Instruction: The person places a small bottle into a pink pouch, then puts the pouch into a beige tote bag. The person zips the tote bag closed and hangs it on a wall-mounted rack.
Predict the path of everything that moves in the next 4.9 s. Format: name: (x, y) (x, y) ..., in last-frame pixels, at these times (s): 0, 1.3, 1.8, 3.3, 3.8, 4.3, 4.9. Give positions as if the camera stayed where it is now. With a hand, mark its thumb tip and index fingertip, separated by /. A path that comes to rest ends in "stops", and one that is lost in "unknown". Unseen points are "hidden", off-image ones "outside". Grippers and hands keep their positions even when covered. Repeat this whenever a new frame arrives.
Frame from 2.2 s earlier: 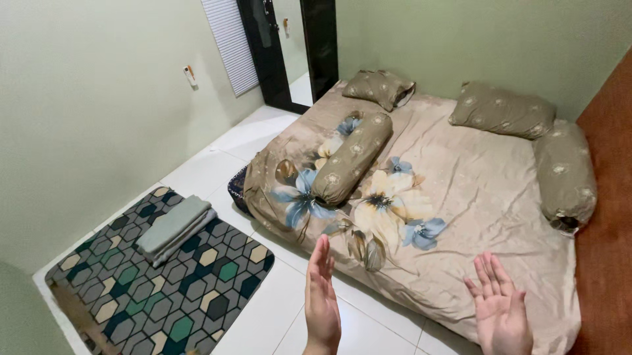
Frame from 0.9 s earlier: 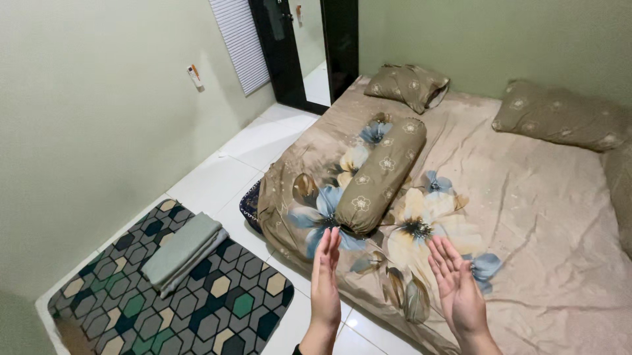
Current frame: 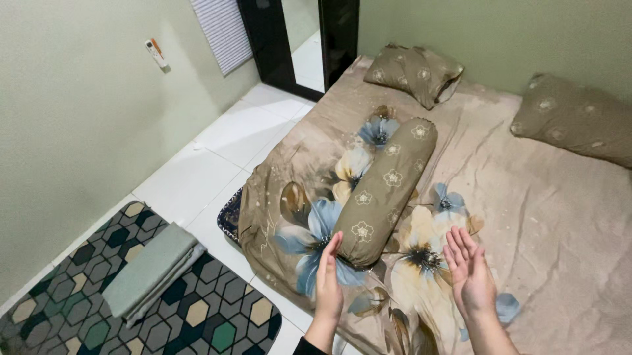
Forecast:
small metal keys on a thin brown cord: hidden hidden hidden (305, 294) (255, 283) (218, 275) (179, 169)
left hand: (327, 255)/(337, 235) (345, 251)/(344, 246) (370, 273)/(370, 262) (296, 310)/(290, 309) unknown
right hand: (483, 248)/(460, 231) (366, 282)/(360, 278) (368, 286)/(363, 282) (318, 273)/(309, 275) unknown

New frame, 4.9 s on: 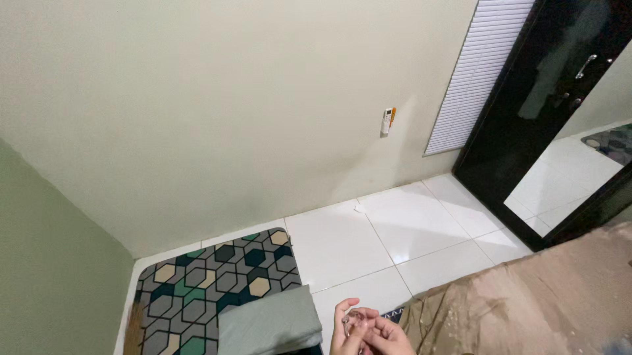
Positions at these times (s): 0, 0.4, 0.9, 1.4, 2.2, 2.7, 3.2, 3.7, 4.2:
small metal keys on a thin brown cord: (353, 321) (348, 224) (321, 169) (275, 140) (239, 133) (202, 153) (185, 149) (194, 140) (208, 134)
left hand: (363, 319)/(357, 300) (351, 223)/(355, 217) (325, 163)/(326, 161) (279, 134)/(277, 133) (243, 127)/(240, 126) (205, 144)/(198, 145) (183, 139)/(175, 142) (193, 132)/(187, 134) (207, 126)/(201, 128)
right hand: (364, 326)/(360, 322) (368, 240)/(360, 238) (343, 155)/(329, 158) (291, 111)/(277, 120) (243, 111)/(227, 119) (208, 115)/(190, 124) (192, 108)/(171, 118) (198, 98)/(172, 113) (216, 96)/(190, 113)

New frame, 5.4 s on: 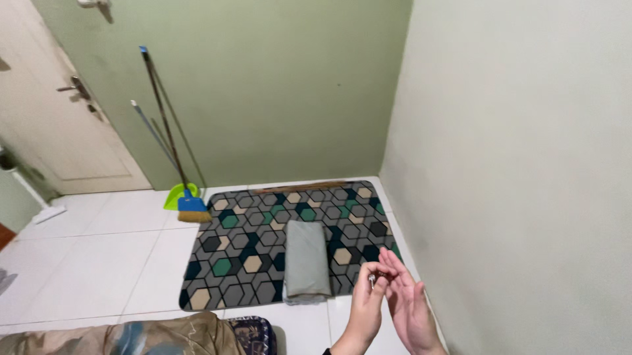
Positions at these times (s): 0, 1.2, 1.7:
small metal keys on a thin brown cord: (372, 280) outside outside
left hand: (385, 276)/(387, 272) outside outside
right hand: (426, 280)/(390, 253) outside outside

